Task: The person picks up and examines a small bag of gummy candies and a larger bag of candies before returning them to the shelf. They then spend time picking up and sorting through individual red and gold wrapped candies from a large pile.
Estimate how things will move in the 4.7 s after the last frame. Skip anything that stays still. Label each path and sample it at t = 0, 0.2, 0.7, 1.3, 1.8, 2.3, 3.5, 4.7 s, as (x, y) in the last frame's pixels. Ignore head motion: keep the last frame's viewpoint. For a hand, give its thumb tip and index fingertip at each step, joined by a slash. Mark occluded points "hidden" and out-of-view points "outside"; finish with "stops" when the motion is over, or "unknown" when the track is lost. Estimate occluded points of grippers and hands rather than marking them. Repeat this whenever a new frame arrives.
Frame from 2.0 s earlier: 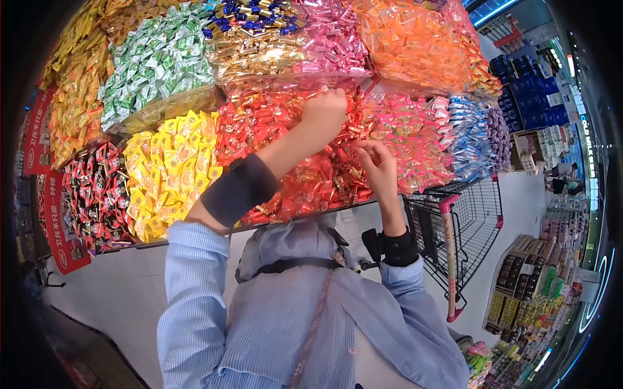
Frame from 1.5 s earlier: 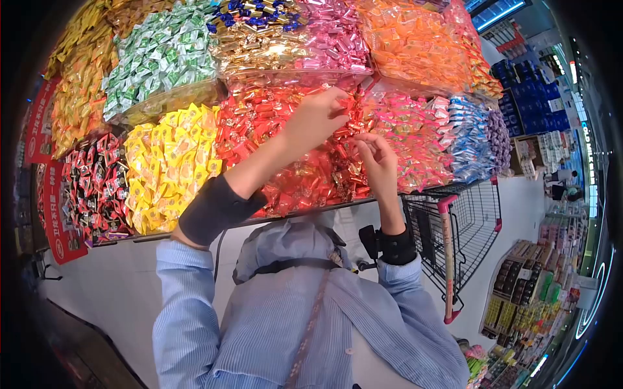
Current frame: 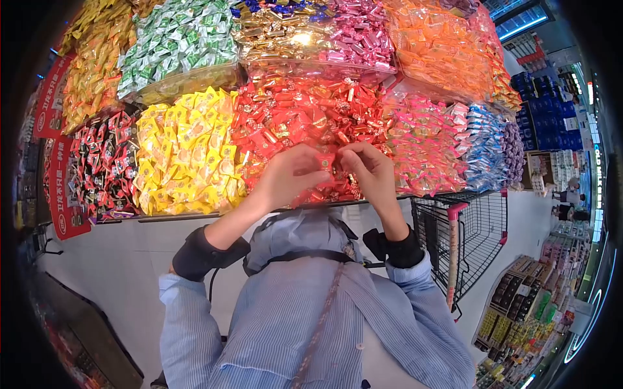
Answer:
red wrapped candy: hidden hidden hidden hidden (308, 100) (380, 141) hidden hidden
left hand: (323, 174)/(320, 160) (266, 146)/(259, 134) (273, 134)/(264, 121) (286, 122)/(279, 108) (306, 108)/(308, 96) (380, 145)/(386, 127) (264, 152)/(253, 143) (257, 154)/(252, 143)
right hand: (346, 153)/(343, 151) (368, 150)/(365, 145) (370, 161)/(365, 155) (384, 153)/(379, 148) (400, 141)/(395, 135) (387, 154)/(386, 146) (376, 150)/(372, 150) (326, 109)/(330, 98)

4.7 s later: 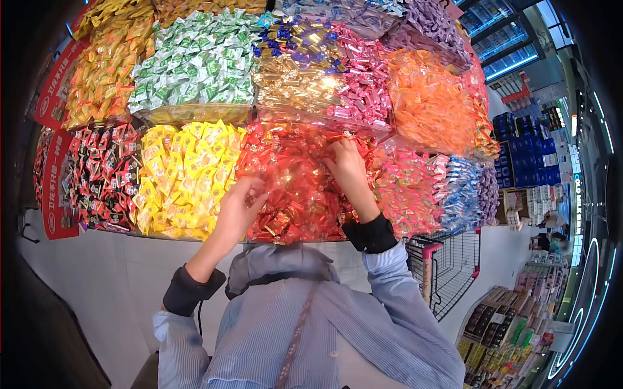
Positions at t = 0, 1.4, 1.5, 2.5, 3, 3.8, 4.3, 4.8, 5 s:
red wrapped candy: hidden (363, 148) (363, 148) (300, 187) hidden hidden hidden hidden hidden
left hand: (263, 196)/(260, 185) (279, 183)/(277, 170) (279, 183)/(277, 171) (291, 186)/(295, 182) (283, 181)/(282, 175) (282, 181)/(282, 173) (283, 184)/(283, 177) (291, 172)/(293, 164) (282, 172)/(282, 163)
right hand: (326, 159)/(331, 149) (366, 151)/(366, 148) (364, 151)/(366, 148) (311, 210)/(301, 195) (345, 182)/(346, 168) (362, 163)/(369, 159) (366, 155)/(369, 152) (316, 169)/(323, 165) (308, 168)/(314, 166)

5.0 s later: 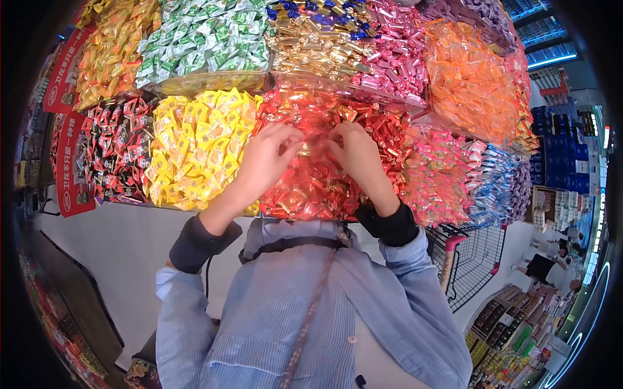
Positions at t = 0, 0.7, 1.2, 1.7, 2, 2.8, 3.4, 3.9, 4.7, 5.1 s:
red wrapped candy: hidden (339, 147) (360, 162) hidden hidden hidden hidden hidden hidden hidden
gold and red wrapped candy: hidden hidden hidden hidden hidden (346, 190) (339, 188) (343, 183) (330, 173) (311, 149)
left hand: (298, 146)/(298, 137) (327, 129)/(331, 130) (285, 164)/(285, 160) (292, 177)/(291, 167) (294, 177)/(292, 165) (327, 173)/(341, 167) (327, 190)/(331, 180) (334, 202)/(326, 194) (323, 192)/(316, 182) (302, 161)/(299, 150)
right hand: (330, 142)/(336, 140) (339, 162)/(347, 164) (368, 155)/(364, 155) (370, 162)/(366, 163) (361, 163)/(363, 153) (353, 213)/(358, 207) (350, 194)/(346, 192) (351, 177)/(346, 161) (332, 180)/(334, 166) (337, 174)/(334, 162)

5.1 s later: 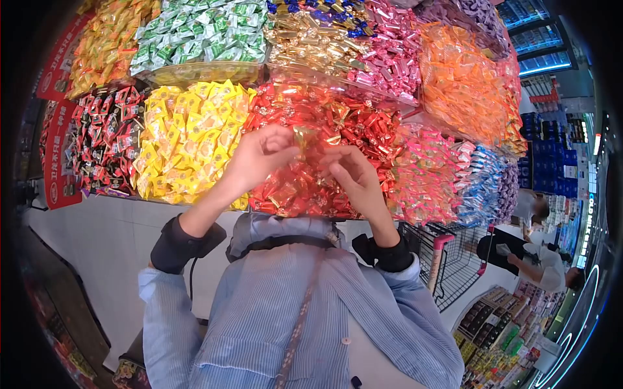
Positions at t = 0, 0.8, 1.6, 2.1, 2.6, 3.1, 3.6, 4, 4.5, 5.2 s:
gold and red wrapped candy: (304, 142) (300, 94) hidden hidden hidden hidden hidden hidden hidden hidden
left hand: (294, 154)/(292, 143) (292, 95)/(289, 86) (313, 114)/(321, 105) (339, 138)/(338, 130) (322, 161)/(325, 145) (264, 141)/(264, 133) (260, 161)/(256, 153) (258, 161)/(256, 152) (312, 151)/(311, 138) (350, 153)/(347, 151)
right hand: (330, 167)/(327, 155) (360, 161)/(355, 156) (358, 162)/(354, 157) (354, 178)/(365, 151) (358, 157)/(362, 150) (382, 137)/(383, 134) (356, 173)/(354, 165) (347, 170)/(343, 164) (348, 163)/(345, 157) (393, 170)/(389, 163)

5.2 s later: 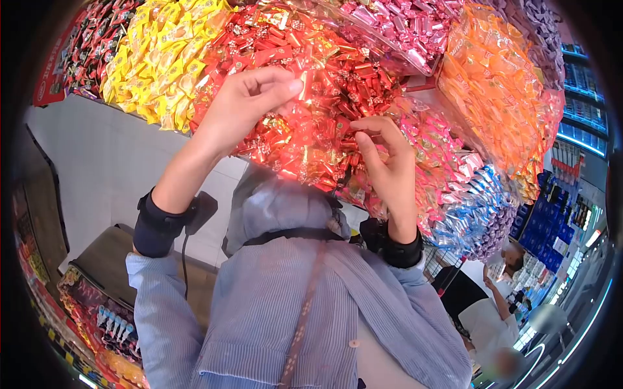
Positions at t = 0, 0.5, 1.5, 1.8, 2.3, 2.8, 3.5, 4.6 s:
red wrapped candy: (306, 86) (311, 137) hidden hidden hidden hidden hidden hidden
red wrapped candy with gold print: hidden hidden hidden hidden (309, 110) (288, 136) hidden hidden
left hand: (297, 87)/(300, 88) (296, 145)/(307, 122) (262, 106)/(277, 88) (277, 109)/(293, 96) (289, 101)/(296, 102) (278, 143)/(283, 124) (230, 73)/(228, 55) (230, 74)/(230, 55)
right hand: (359, 136)/(358, 125) (311, 149)/(319, 130) (353, 93)/(360, 84) (341, 112)/(345, 100) (321, 117)/(325, 109) (298, 151)/(306, 143) (332, 130)/(334, 125) (318, 117)/(319, 104)

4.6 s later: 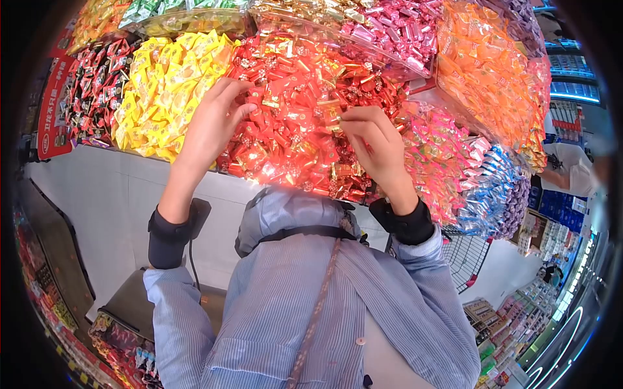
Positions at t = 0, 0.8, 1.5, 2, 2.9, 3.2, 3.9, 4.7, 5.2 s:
gold wrapped candy: (331, 116) (300, 75) hidden hidden hidden hidden hidden hidden hidden
red wrapped candy: hidden hidden hidden hidden (342, 148) (394, 124) hidden hidden hidden
left hand: (253, 107)/(249, 88) (282, 77)/(280, 68) (293, 58)/(304, 49) (321, 65)/(328, 53) (339, 161)/(344, 138) (315, 141)/(317, 117) (279, 132)/(282, 115) (271, 140)/(272, 123) (269, 140)/(271, 124)
right hand: (345, 134)/(346, 123) (352, 135)/(353, 123) (358, 132)/(357, 123) (363, 133)/(363, 122) (345, 156)/(350, 140) (392, 125)/(400, 119) (319, 95)/(324, 86) (394, 103)/(401, 97) (382, 125)/(390, 119)

